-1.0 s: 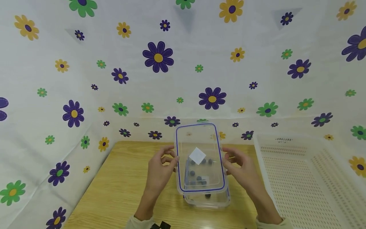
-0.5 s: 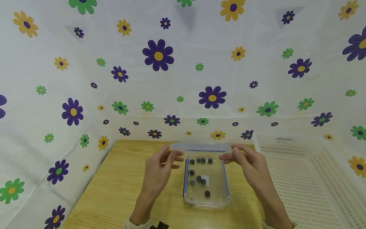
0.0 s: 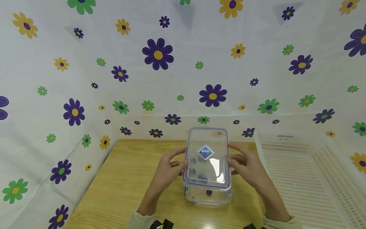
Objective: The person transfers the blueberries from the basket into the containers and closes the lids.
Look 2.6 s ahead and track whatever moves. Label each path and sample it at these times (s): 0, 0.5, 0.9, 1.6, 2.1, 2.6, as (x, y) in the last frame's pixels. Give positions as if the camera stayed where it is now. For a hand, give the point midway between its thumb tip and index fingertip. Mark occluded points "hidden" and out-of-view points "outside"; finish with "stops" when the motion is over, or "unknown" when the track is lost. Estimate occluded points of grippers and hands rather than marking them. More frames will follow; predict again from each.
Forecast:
clear plastic lid with blue rim and diamond label: (207, 157) (209, 170) (208, 172) (205, 164) stops
clear plastic container with blue latches and blueberries: (208, 178) (208, 178) (208, 178) (205, 170) stops
left hand: (188, 154) (192, 165) (192, 168) (188, 159) stops
right hand: (226, 151) (222, 163) (222, 166) (220, 158) (223, 159) (220, 161)

